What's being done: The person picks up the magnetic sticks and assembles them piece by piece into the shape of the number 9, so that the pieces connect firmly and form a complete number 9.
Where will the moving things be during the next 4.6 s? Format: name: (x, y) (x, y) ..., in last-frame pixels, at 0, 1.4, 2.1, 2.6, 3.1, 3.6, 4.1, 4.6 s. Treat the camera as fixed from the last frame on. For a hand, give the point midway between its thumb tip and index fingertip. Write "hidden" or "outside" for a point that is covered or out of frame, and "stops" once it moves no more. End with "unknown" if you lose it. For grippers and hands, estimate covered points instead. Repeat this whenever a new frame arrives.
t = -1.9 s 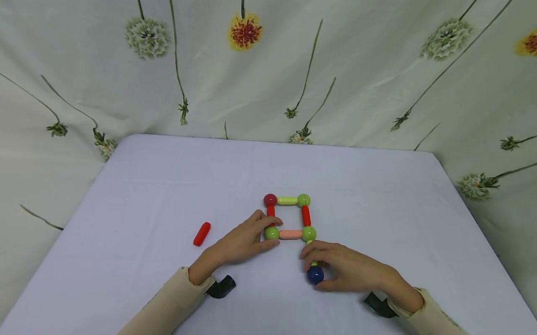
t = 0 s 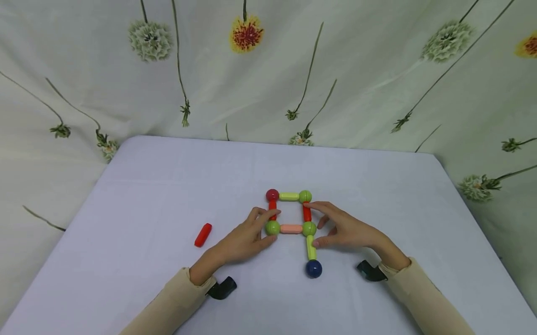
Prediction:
loose red magnetic stick: (203, 234) (203, 234) (217, 234) (249, 247) (272, 254) (283, 264) (289, 267) hidden
left hand: (267, 225) (197, 234) (206, 237) (235, 249) (258, 255) (269, 266) (277, 268) unknown

